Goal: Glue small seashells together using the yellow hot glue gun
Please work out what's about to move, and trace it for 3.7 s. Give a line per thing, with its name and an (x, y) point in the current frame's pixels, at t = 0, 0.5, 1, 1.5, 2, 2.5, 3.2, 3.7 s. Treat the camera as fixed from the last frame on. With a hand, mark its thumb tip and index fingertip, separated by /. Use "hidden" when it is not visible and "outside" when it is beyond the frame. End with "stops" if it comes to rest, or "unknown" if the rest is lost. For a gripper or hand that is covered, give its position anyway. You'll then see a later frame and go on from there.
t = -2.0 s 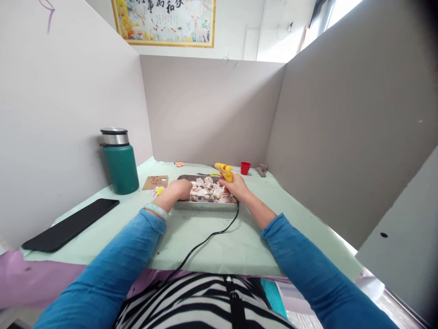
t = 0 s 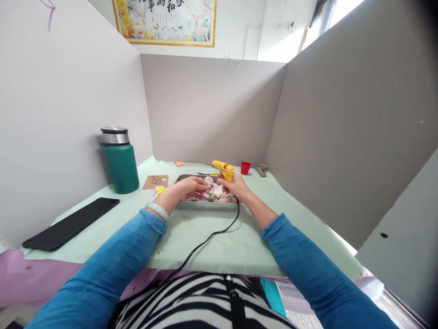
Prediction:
yellow hot glue gun: (224, 169) (218, 171) (223, 169) (225, 169) (220, 175) (217, 180) stops
left hand: (211, 189)/(208, 188) (214, 191)/(212, 190) (216, 189)/(212, 185) (208, 181)/(207, 181) (200, 175)/(199, 175) (199, 174)/(198, 175) stops
right hand: (218, 181)/(219, 177) (214, 185)/(213, 179) (217, 182)/(219, 178) (219, 180)/(219, 177) (217, 184)/(218, 183) stops

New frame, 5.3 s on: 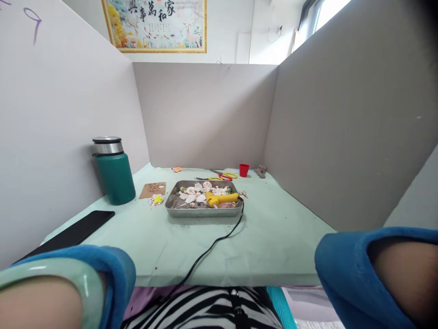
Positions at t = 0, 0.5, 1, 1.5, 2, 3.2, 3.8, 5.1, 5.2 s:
yellow hot glue gun: (220, 198) (220, 198) (220, 198) (219, 185) (217, 182) (212, 188) stops

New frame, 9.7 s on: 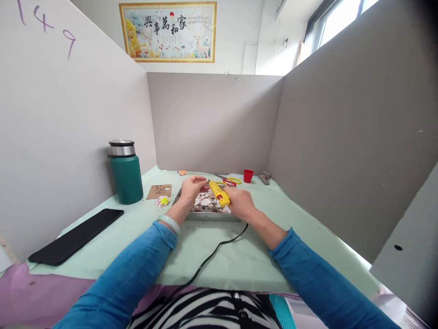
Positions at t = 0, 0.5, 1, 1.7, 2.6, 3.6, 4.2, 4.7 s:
yellow hot glue gun: (219, 193) (220, 192) (219, 193) (218, 193) (218, 193) (222, 192) (225, 205) (225, 205)
right hand: (227, 200)/(225, 197) (227, 198)/(226, 196) (227, 199)/(225, 196) (226, 200)/(224, 196) (226, 200)/(225, 197) (230, 200)/(229, 196) (220, 196)/(220, 196) (211, 209)/(207, 206)

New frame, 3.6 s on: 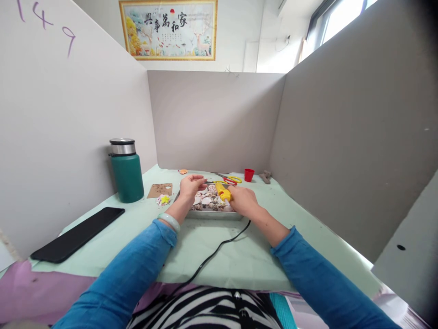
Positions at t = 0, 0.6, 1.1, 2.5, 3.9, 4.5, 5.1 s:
yellow hot glue gun: (223, 191) (223, 204) stops
left hand: (206, 179)/(202, 178) (207, 178)/(201, 177) (206, 177)/(201, 176) (209, 179)/(205, 178) (214, 182)/(212, 182) (211, 183)/(210, 181) (213, 183)/(208, 181)
right hand: (230, 199)/(229, 195) (220, 195)/(220, 195) (212, 207)/(207, 205) (220, 175)/(219, 175) (217, 179)/(218, 184) stops

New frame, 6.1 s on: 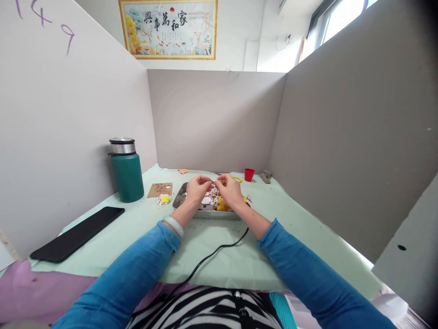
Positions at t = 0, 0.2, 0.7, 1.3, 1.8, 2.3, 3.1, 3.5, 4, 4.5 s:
left hand: (213, 183)/(209, 181) (212, 182)/(209, 181) (212, 183)/(210, 182) (211, 184)/(210, 182) (213, 181)/(208, 179) (215, 183)/(211, 181) (201, 204)/(204, 201) (206, 205)/(204, 201) (211, 180)/(210, 178) (214, 179)/(213, 177)

